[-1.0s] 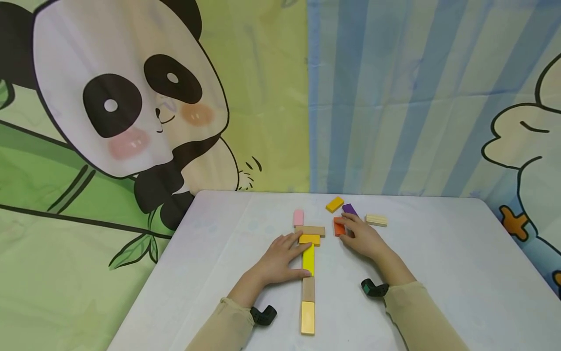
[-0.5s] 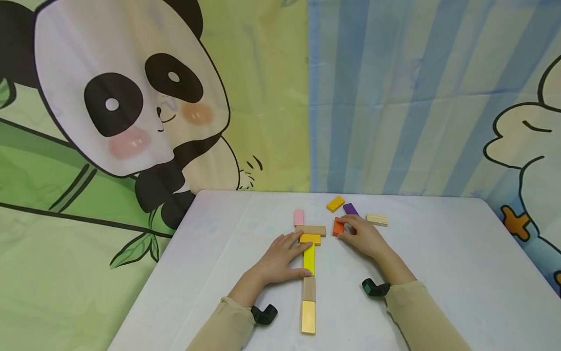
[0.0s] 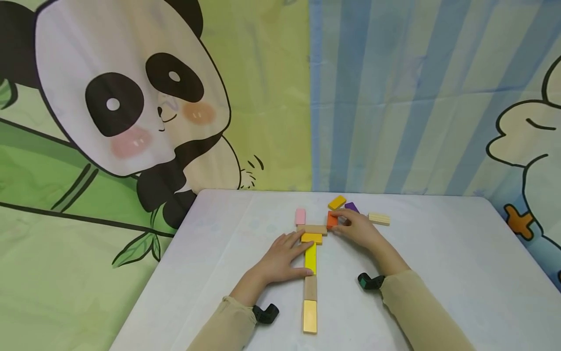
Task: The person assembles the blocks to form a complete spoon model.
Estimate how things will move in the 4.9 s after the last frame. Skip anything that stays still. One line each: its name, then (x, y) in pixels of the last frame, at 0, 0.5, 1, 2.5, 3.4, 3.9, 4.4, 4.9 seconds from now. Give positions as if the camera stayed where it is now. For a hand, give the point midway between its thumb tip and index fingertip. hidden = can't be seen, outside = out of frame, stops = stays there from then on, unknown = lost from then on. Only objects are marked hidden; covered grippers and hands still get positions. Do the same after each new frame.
short cream wooden block: (380, 218) (380, 218) (380, 218) (377, 219) (342, 210) (315, 214) (314, 218) (312, 220)
right hand: (329, 221) (324, 218) (324, 219) (381, 220) (345, 213) (316, 215) (315, 218) (316, 221)

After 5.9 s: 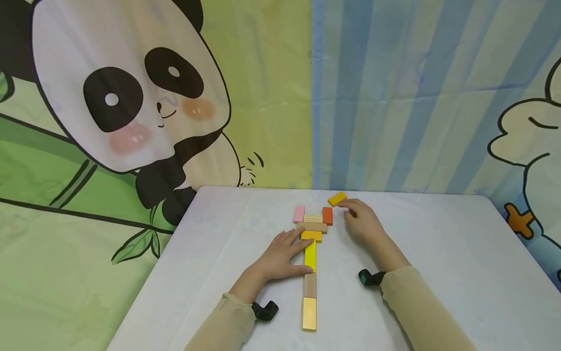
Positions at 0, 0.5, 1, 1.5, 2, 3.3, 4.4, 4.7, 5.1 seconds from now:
purple block: (354, 208) (354, 207) (353, 207) (353, 207) (350, 203) (315, 209) stops
right hand: (340, 209) (354, 208) (356, 210) (356, 210) (353, 206) (318, 208) (316, 210) (316, 211) (333, 199)

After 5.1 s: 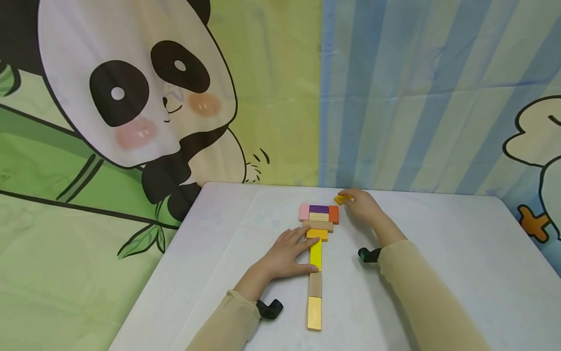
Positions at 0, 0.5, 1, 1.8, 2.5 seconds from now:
short golden-yellow block: (344, 199) (344, 199) (344, 199) (327, 200) (319, 201)
right hand: (340, 198) (347, 197) (348, 198) (329, 200) (324, 202)

